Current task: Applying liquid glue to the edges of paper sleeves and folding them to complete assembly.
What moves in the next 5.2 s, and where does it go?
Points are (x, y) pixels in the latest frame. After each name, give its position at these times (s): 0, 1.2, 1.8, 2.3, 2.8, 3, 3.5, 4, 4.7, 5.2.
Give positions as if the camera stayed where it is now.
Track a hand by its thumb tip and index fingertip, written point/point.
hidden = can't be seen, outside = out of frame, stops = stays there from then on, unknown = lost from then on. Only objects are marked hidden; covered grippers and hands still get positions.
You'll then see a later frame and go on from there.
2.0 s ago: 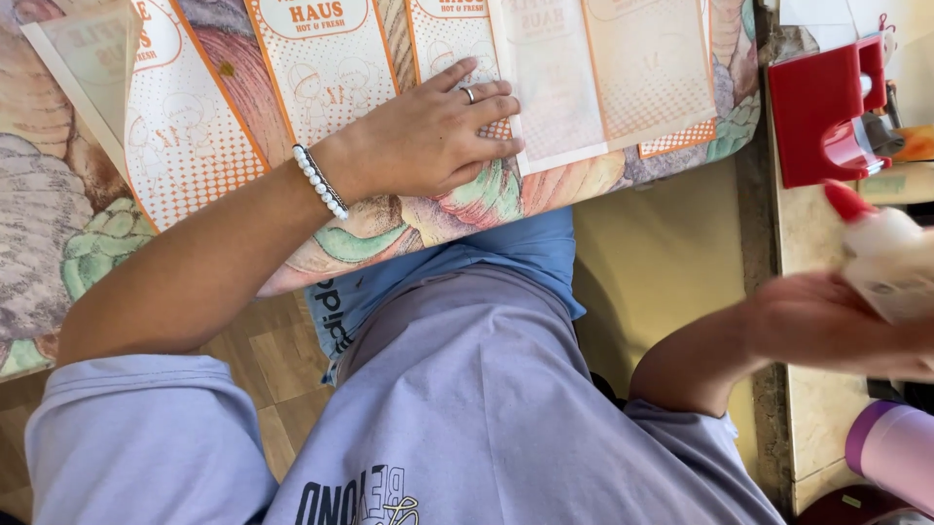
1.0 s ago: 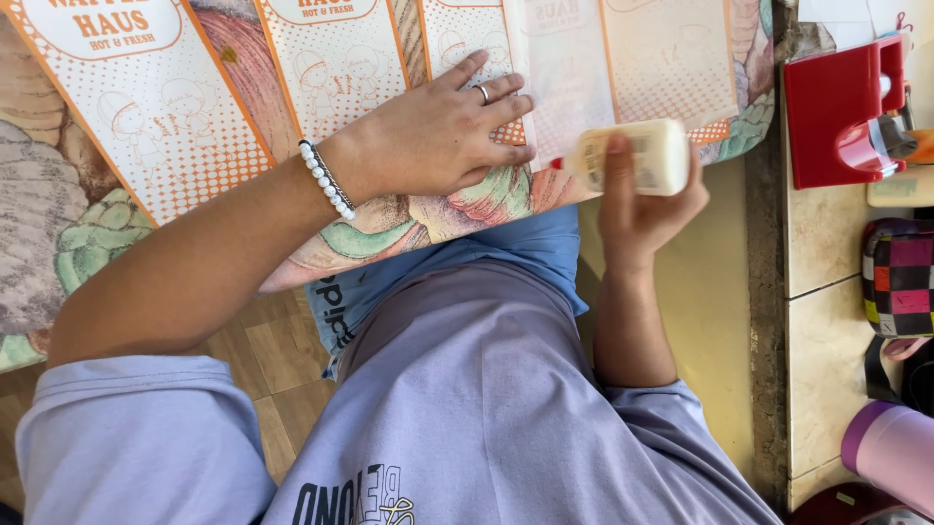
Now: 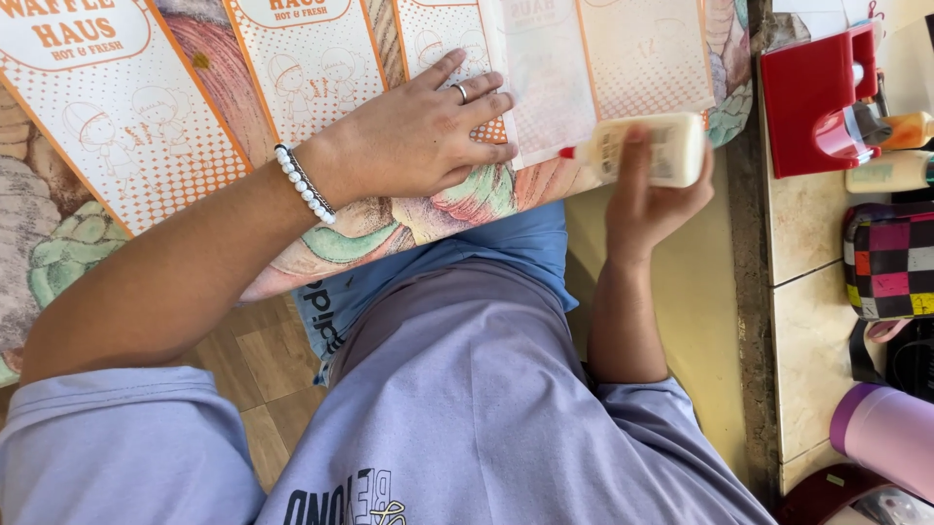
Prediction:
white glue bottle with red tip: (642, 150) (728, 165) (727, 172) (611, 190) (584, 163) (538, 187) (554, 176) (615, 143) (699, 100) (677, 93)
orange and white Waffle Haus paper sleeve: (593, 70) (572, 75) (533, 56) (494, 69) (499, 57) (500, 57) (496, 58) (493, 62) stops
left hand: (483, 162)/(508, 152) (484, 168)/(514, 150) (458, 116)/(492, 112) (494, 159)/(503, 121) (479, 174)/(499, 122) stops
right hand: (637, 127)/(669, 125) (742, 143)/(763, 142) (744, 153)/(750, 149) (603, 167)/(634, 165) (578, 144)/(602, 142) (535, 170)/(570, 163) (556, 159)/(593, 154) (623, 124)/(652, 123) (709, 82)/(741, 76) (694, 68)/(726, 64)

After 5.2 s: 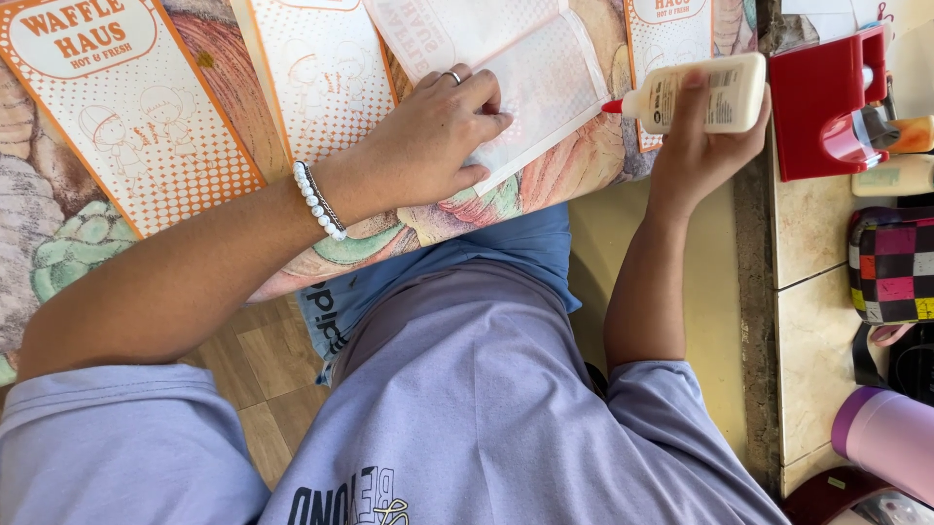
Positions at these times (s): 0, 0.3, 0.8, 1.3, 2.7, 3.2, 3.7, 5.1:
white glue bottle with red tip: (695, 96) (764, 10) outside outside stops
orange and white Waffle Haus paper sleeve: (501, 61) (496, 68) (486, 80) (499, 115) (582, 170) (590, 193) (594, 202) (581, 189)
left hand: (483, 177)/(507, 122) (493, 172)/(498, 136) (439, 107)/outside (463, 121)/outside (564, 174)/(557, 120) (556, 170)/(543, 146) (552, 168)/(548, 156) (548, 145)/(546, 143)
right hand: (708, 70)/(741, 66) outside outside (699, 113)/(721, 72) (630, 194)/(775, 86) (650, 172)/(811, 102) (653, 166)/(822, 112) (593, 172)/(766, 55)

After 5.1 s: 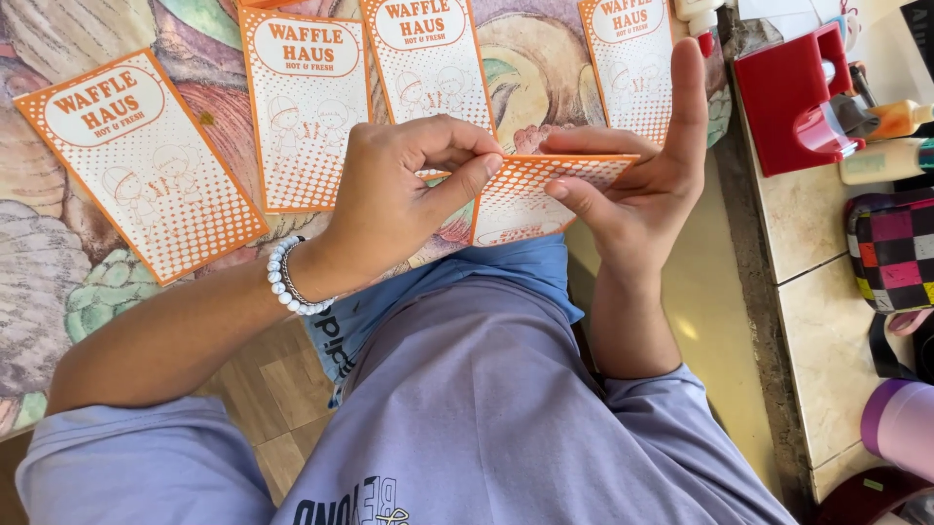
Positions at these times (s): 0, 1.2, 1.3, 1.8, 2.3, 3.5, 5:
orange and white Waffle Haus paper sleeve: (537, 197) (529, 213) (534, 202) (540, 178) (542, 170) (558, 175) (528, 212)
left hand: (498, 159)/(497, 157) (522, 187)/(517, 191) (516, 181)/(509, 184) (481, 154)/(483, 102) (478, 122)/(472, 110) (484, 143)/(475, 144) (473, 297)/(491, 208)
right hand: (548, 179)/(696, 57) (557, 182)/(705, 56) (590, 173)/(744, 50) (593, 205)/(689, 70) (657, 171)/(782, 87) (674, 149)/(815, 80) (515, 215)/(515, 173)

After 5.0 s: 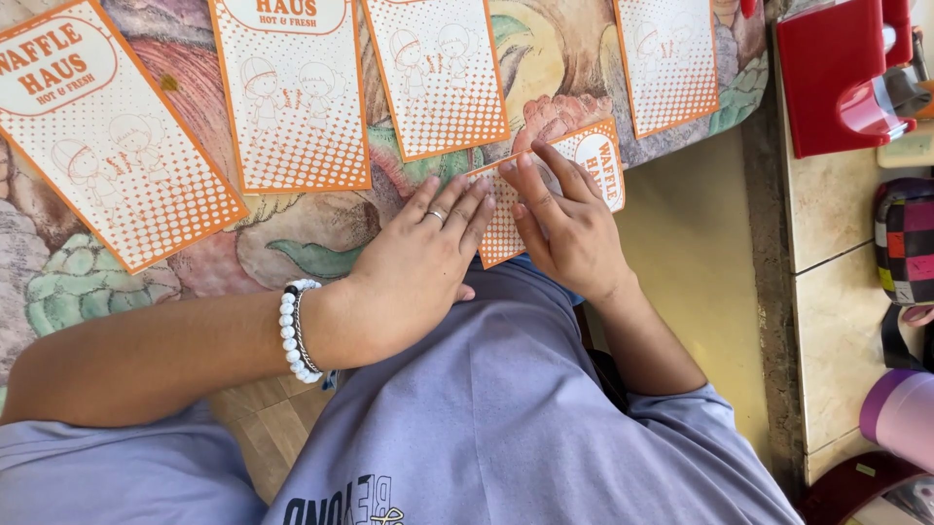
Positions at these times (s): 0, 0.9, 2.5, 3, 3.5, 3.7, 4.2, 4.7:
orange and white Waffle Haus paper sleeve: (533, 194) (539, 196) (653, 47) stops
round brown cloth pad: hidden hidden hidden hidden hidden hidden outside (451, 63)
left hand: (472, 289)/(494, 194) (476, 295)/(491, 200) (448, 268)/(448, 228) (430, 236)/(426, 215) (428, 217)/(425, 202) (425, 203)/(423, 200) outside (376, 151)/(376, 105)
right hand: (520, 204)/(522, 160) (651, 204)/(701, 160) outside unknown

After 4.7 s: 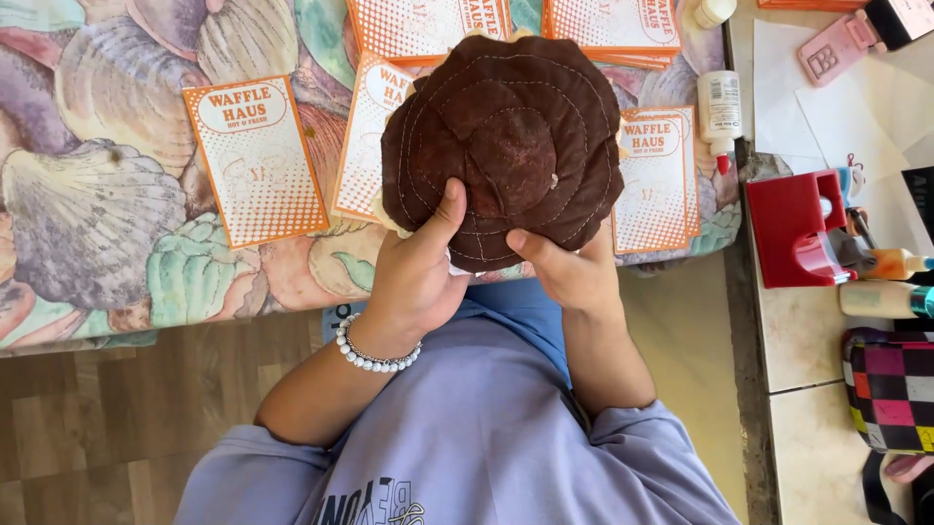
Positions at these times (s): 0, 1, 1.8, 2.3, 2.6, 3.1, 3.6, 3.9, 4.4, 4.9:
orange and white Waffle Haus paper sleeve: (255, 162) (255, 162) (255, 162) (255, 162) (255, 162) (255, 162) (274, 135) (273, 130) (263, 146) (262, 143)
orange and white Waffle Haus paper sleeve: (365, 139) (365, 139) (365, 139) (365, 139) (365, 139) (454, 144) (503, 171) (539, 205) (540, 207) (428, 194)
round brown cloth pad: (501, 150) (395, 113) (188, 19) (163, 36) stops
left hand: (437, 196)/(445, 169) (351, 141)/(355, 118) outside (345, 67)/(329, 22) (347, 162)/(426, 134) (393, 227)/(439, 130) (337, 194)/(288, 116) (288, 205)/(179, 151) (271, 204)/(261, 174) (316, 181)/(314, 148)
right hand: (502, 232)/(530, 164) (503, 156)/(542, 85) (517, 186)/(523, 183) (537, 209)/(554, 223) (515, 251)/(532, 226) (536, 195)/(557, 163) (439, 204)/(463, 161) (451, 203)/(492, 154) (473, 228)/(469, 209) (397, 257)/(371, 248)

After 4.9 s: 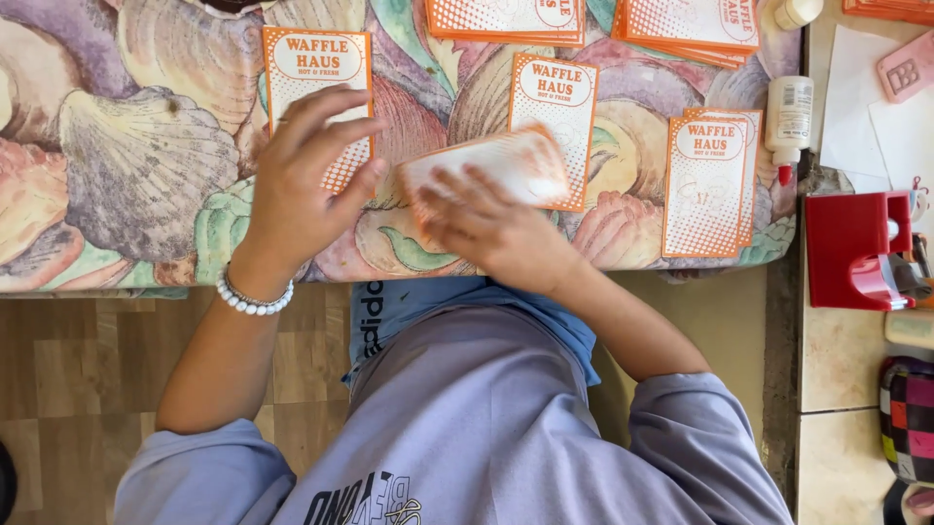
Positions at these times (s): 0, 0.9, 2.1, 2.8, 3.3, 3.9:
white glue bottle with red tip: (788, 118) (788, 118) (788, 118) (790, 130) (748, 230) (619, 223)
orange and white Waffle Haus paper sleeve: (485, 178) (454, 151) (433, 125) stops
orange and white Waffle Haus paper sleeve: (552, 125) (552, 125) (599, 145) (607, 156) (601, 161) (601, 161)
left hand: (381, 155)/(383, 121) (477, 200)/(498, 162) (511, 195)/(557, 164) (536, 208)/(554, 172) (530, 213)/(562, 168) (533, 216)/(562, 169)
right hand: (447, 240)/(421, 228) (577, 196)/(625, 175) (656, 189)/(735, 170) (783, 118)/(812, 109) (726, 228)/(742, 218) (595, 213)/(626, 210)

